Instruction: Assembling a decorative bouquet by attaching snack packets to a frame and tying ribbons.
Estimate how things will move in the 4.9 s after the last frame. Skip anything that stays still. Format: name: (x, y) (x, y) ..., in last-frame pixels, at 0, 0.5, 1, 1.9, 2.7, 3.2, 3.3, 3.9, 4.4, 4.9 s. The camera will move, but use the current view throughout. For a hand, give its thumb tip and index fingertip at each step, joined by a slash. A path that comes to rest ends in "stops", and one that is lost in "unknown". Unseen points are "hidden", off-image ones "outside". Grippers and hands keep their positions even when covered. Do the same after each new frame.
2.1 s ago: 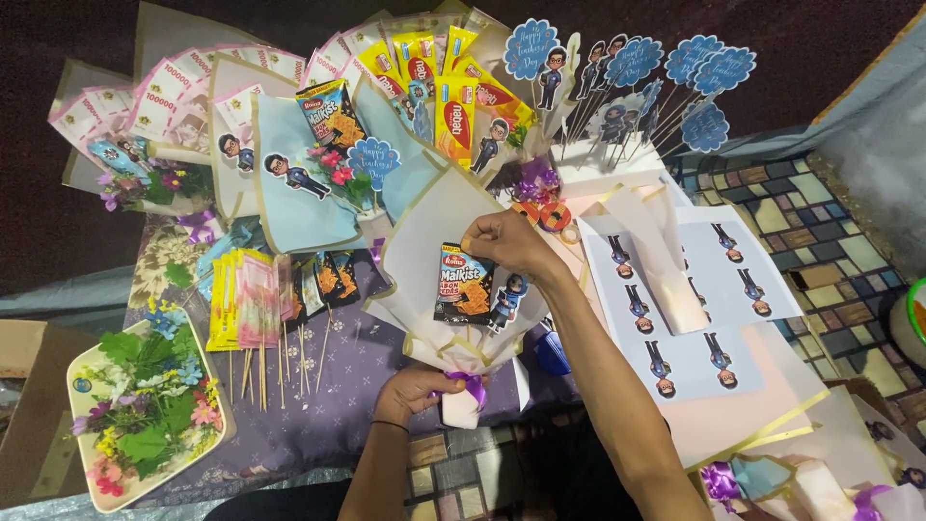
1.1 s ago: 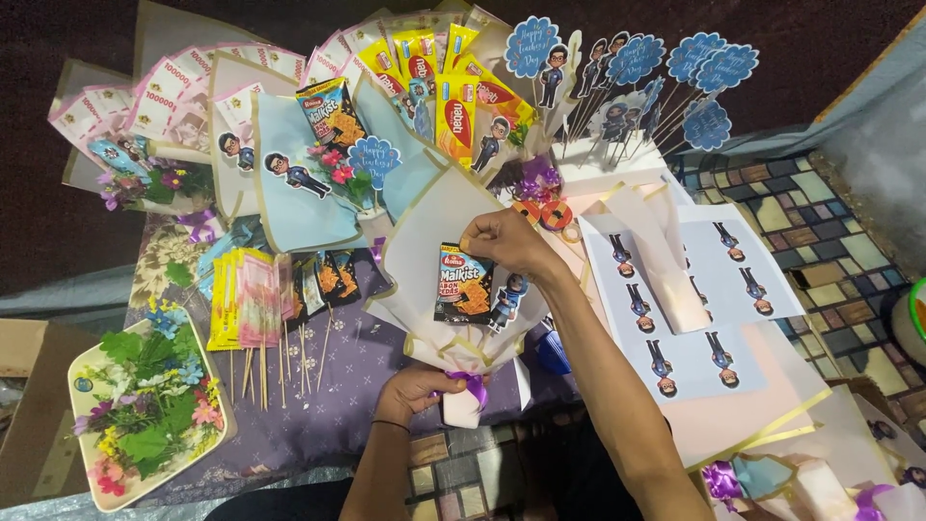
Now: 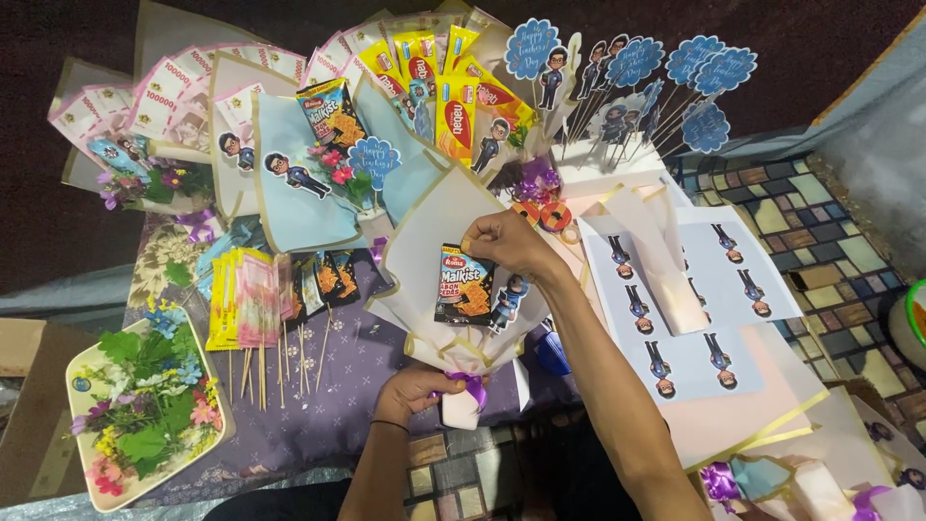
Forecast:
white paper bouquet with purple ribbon: (457, 301) (456, 296) (439, 293) (441, 290) (454, 289) (461, 289) (461, 288) (460, 288) (444, 290) (425, 296)
black Malkist snack packet: (464, 285) (462, 279) (441, 280) (436, 284) (439, 287) (440, 291) (441, 291) (444, 292) (456, 278) (422, 279)
left hand: (465, 390)/(473, 355) (460, 386)/(462, 349) (455, 380)/(456, 338) (458, 382)/(462, 336) (467, 379)/(475, 345) (472, 379)/(479, 342) (471, 381)/(479, 343) (470, 378)/(476, 342) (465, 383)/(472, 346) (450, 382)/(445, 339)
right hand: (468, 251)/(463, 250) (478, 238)/(478, 234) (482, 274)/(474, 240) (466, 269)/(460, 233) (436, 243)/(437, 245) (433, 244)/(434, 246) (432, 246)/(433, 246) (440, 249)/(439, 249) (448, 233)/(444, 225) (519, 236)/(525, 227)

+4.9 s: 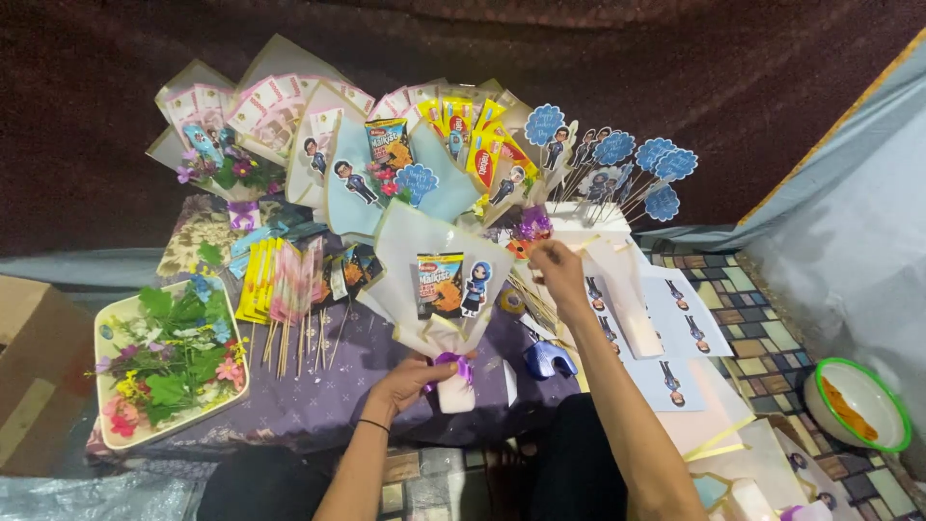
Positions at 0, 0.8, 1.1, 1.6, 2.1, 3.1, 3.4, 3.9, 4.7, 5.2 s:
white paper bouquet with purple ribbon: (440, 300) (456, 257) (461, 252) (463, 243) (458, 233) (402, 229) (379, 233) (375, 235) (388, 234) (391, 233)
black Malkist snack packet: (440, 285) (461, 255) (467, 254) (470, 240) (464, 232) (407, 233) (385, 239) (381, 241) (394, 238) (396, 237)
artificial flower sprig with green leaves: hidden hidden hidden hidden hidden hidden (179, 325) (184, 321) (214, 300) (227, 285)
left hand: (455, 372)/(448, 342) (455, 342)/(436, 338) (462, 345)/(433, 316) (419, 314)/(410, 300) (400, 295)/(399, 286) (193, 321)/(202, 321) (200, 350)/(211, 351) (206, 333)/(213, 331) (204, 296)/(199, 294) (251, 293)/(243, 290)
right hand: (530, 251)/(533, 248) (466, 348)/(466, 303) (460, 344)/(464, 303) (465, 325)/(468, 291) (452, 319)/(463, 280) (421, 325)/(414, 291) (403, 332)/(393, 300) (403, 333)/(392, 299) (410, 332)/(402, 296) (409, 331)/(402, 296)

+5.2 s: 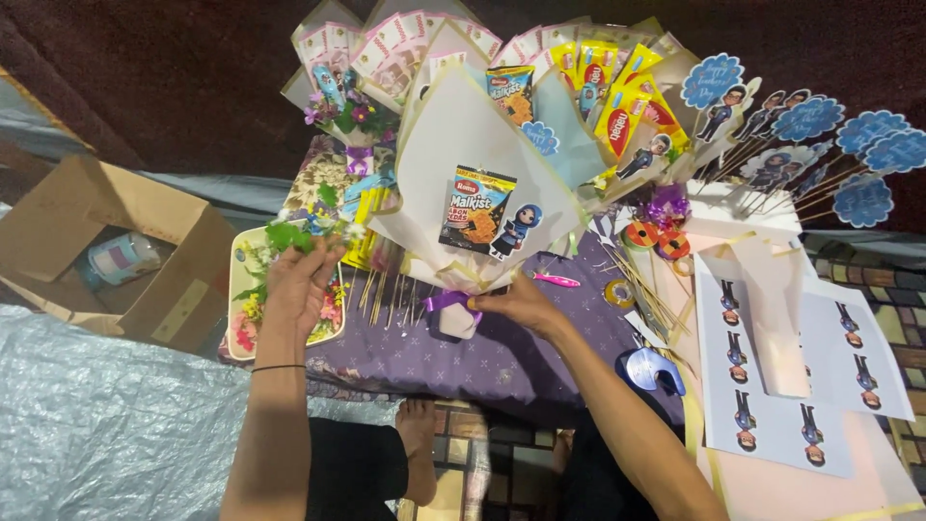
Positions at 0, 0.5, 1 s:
white paper bouquet with purple ribbon: (473, 203) (480, 204) (471, 229)
black Malkist snack packet: (477, 208) (484, 210) (473, 234)
left hand: (321, 248)/(315, 244) (312, 243)/(307, 232) (301, 233)/(309, 229)
right hand: (473, 314)/(474, 274) (480, 318)/(481, 276) (484, 330)/(488, 303)

